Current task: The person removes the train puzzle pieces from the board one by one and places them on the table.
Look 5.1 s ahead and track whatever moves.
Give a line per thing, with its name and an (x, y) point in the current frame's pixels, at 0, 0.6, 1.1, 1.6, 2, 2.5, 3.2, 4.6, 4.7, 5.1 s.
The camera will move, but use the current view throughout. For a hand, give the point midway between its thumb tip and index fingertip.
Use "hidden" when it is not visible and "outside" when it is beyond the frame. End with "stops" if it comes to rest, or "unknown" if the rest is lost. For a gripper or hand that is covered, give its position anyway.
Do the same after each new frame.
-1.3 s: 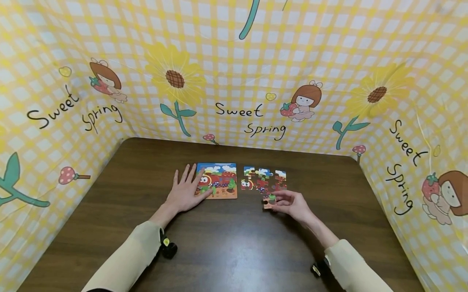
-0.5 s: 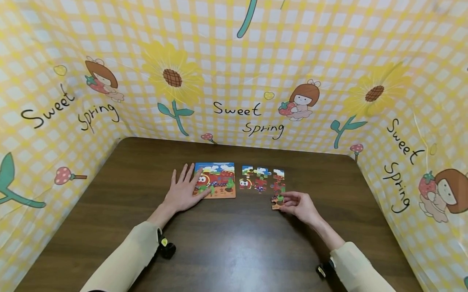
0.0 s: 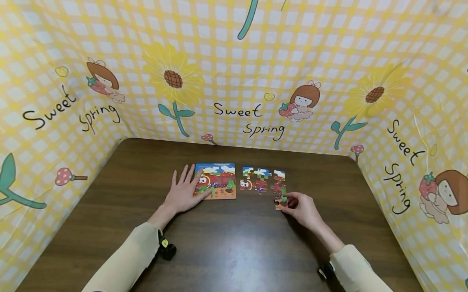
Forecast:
right hand: (274, 201) (272, 197) (251, 185) (226, 179) (215, 182) (210, 189) stops

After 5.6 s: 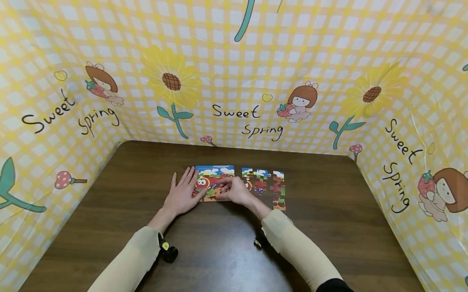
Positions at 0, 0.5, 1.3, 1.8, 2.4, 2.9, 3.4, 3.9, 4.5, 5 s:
edge puzzle piece with cactus and orange sand: (214, 194) (214, 193) (217, 192) (243, 192) (260, 202) stops
right hand: (208, 189) (208, 189) (213, 187) (237, 190) (255, 199) (256, 203) (257, 203) (257, 204) (258, 195) (257, 186)

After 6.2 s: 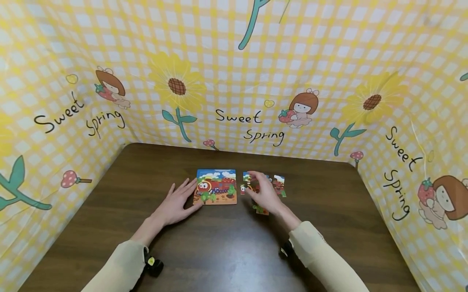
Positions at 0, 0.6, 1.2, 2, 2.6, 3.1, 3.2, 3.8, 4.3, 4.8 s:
right hand: (238, 180) (215, 181) (203, 190) (202, 192) (203, 196) (203, 194) (203, 194) (199, 195) stops

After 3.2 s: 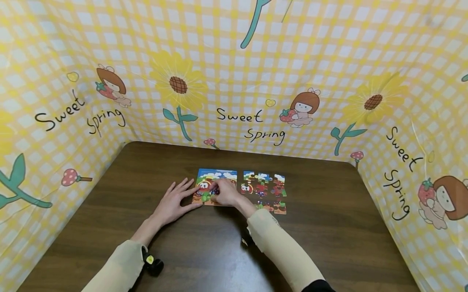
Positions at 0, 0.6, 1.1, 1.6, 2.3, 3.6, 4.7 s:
corner puzzle piece with green plants: (203, 199) (202, 199) (202, 198) (202, 197) (207, 195) (248, 204) (249, 205)
right hand: (203, 193) (200, 194) (199, 194) (199, 192) (205, 190) (242, 202) (242, 203)

